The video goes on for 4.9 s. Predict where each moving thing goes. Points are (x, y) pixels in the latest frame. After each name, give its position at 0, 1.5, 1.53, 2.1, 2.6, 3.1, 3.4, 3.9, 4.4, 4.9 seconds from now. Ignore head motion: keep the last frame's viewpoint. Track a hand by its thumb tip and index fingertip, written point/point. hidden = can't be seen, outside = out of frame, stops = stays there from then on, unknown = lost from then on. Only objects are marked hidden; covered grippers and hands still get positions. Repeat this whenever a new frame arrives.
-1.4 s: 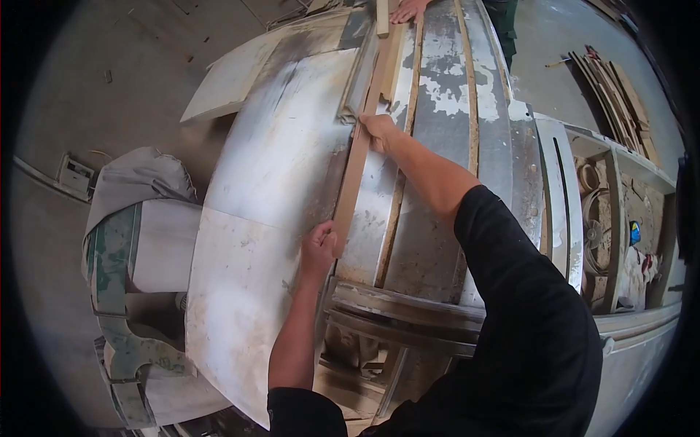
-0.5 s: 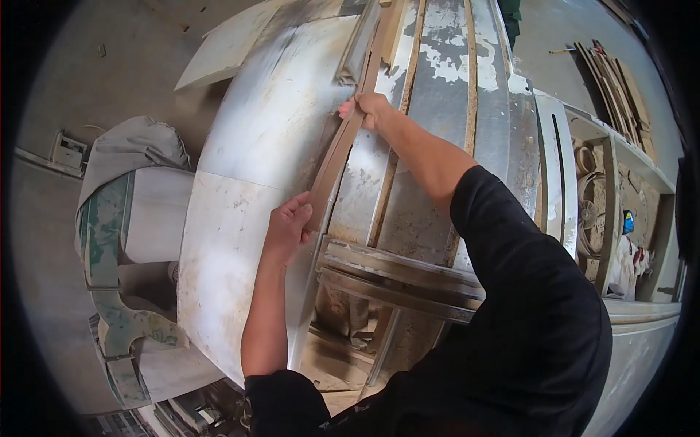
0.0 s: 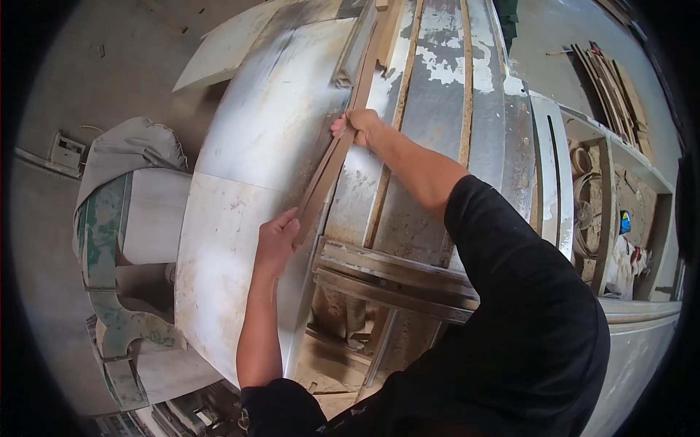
long thin brown wooden strips: (348, 135) (340, 141) (340, 140) (339, 145) (336, 147) (334, 154) (332, 162) (326, 180) (325, 188) (320, 199)
left hand: (298, 220)/(298, 210) (281, 275)/(283, 264) (280, 277)/(282, 266) (280, 290)/(282, 279) (279, 297)/(281, 285) (277, 305)/(279, 294) (272, 318)/(274, 307) (267, 331)/(269, 320) (264, 343)/(266, 333) (261, 355)/(261, 345)
right hand: (345, 113)/(342, 116) (346, 101)/(343, 108) (346, 100)/(343, 108) (351, 91)/(345, 99) (352, 84)/(346, 93) (350, 86)/(346, 89) (347, 96)/(343, 101) (344, 108)/(340, 112) (339, 122)/(335, 127) (338, 119)/(334, 124)

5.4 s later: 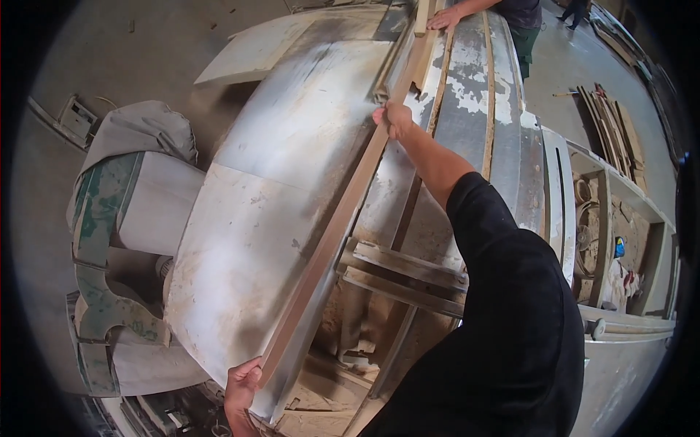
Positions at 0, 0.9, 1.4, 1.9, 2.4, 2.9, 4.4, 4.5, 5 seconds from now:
long thin brown wooden strips: (352, 197) (347, 206) (360, 184) (380, 131) (385, 120) (384, 121) (370, 157) (369, 157) (365, 164)
left hand: (259, 371)/(260, 362) (255, 377)/(258, 372) (330, 160)/(330, 160) (379, 117)/(378, 126) (376, 127)/(372, 136) (380, 128)/(376, 138) (363, 163)/(363, 172) (360, 164)/(360, 172) (356, 175)/(354, 181)
right hand: (385, 104)/(378, 109) (377, 120)/(373, 125) (373, 129)/(367, 136) (365, 138)/(358, 147) (357, 155)/(356, 162) (390, 124)/(385, 129) (378, 118)/(372, 121) (379, 111)/(373, 114) (380, 112)/(374, 117)

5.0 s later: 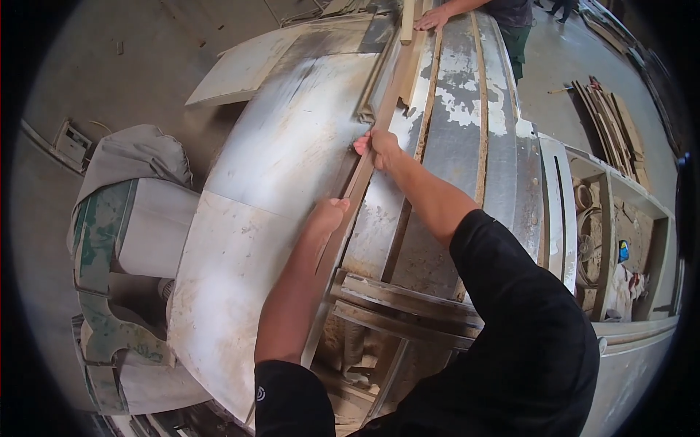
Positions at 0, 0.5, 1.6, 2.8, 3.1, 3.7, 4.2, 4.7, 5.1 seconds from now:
long thin brown wooden strips: (358, 186) (353, 197) (380, 132) (370, 156) (367, 167) (359, 186) (352, 192) (383, 129) (376, 137)
left hand: (347, 199)/(347, 205) (339, 222)/(339, 228) (375, 135)/(378, 147) (366, 156)/(368, 168) (363, 165)/(364, 178) (354, 189)/(357, 201) (339, 180)/(344, 189) (374, 132)/(379, 142) (368, 141)/(371, 153)
right hand: (371, 129)/(365, 135) (366, 145)/(359, 152) (349, 184)/(344, 184) (372, 121)/(365, 129) (371, 130)/(364, 137) (364, 150)/(356, 158) (358, 154)/(349, 163) (359, 169)/(352, 171) (350, 182)/(342, 187)

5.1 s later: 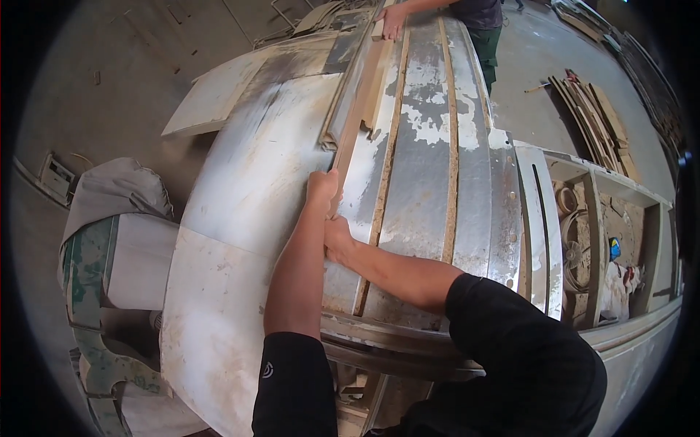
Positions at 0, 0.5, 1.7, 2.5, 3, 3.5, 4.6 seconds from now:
long thin brown wooden strips: (341, 164) (342, 167) (334, 186) (332, 193) (334, 194) (333, 197) (321, 218)
left hand: (334, 168)/(339, 181) (334, 171)/(338, 185) (326, 195)/(327, 207) (323, 202)/(323, 212) (325, 203)/(323, 215) (322, 204)/(323, 219) (309, 229)/(309, 246)
right hand: (318, 213)/(311, 218) (318, 214)/(311, 220) (310, 236)/(305, 248) (309, 255)/(308, 258) (335, 160)/(328, 166) (334, 154)/(328, 163) (325, 179)/(319, 185)

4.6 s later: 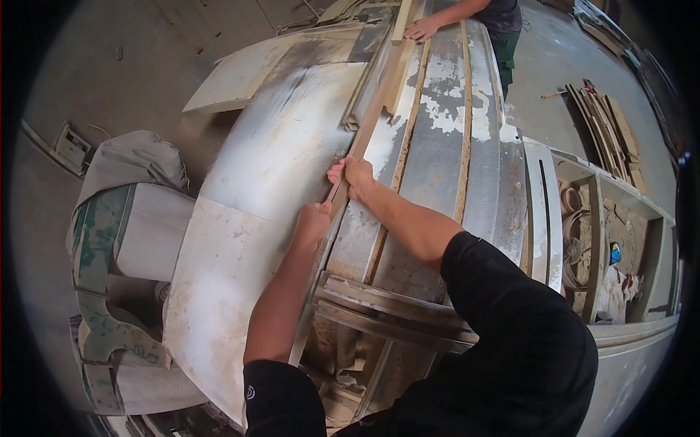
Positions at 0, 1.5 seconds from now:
left hand: (328, 202)/(326, 218) (322, 223)/(320, 241)
right hand: (347, 157)/(340, 162) (359, 133)/(353, 136)

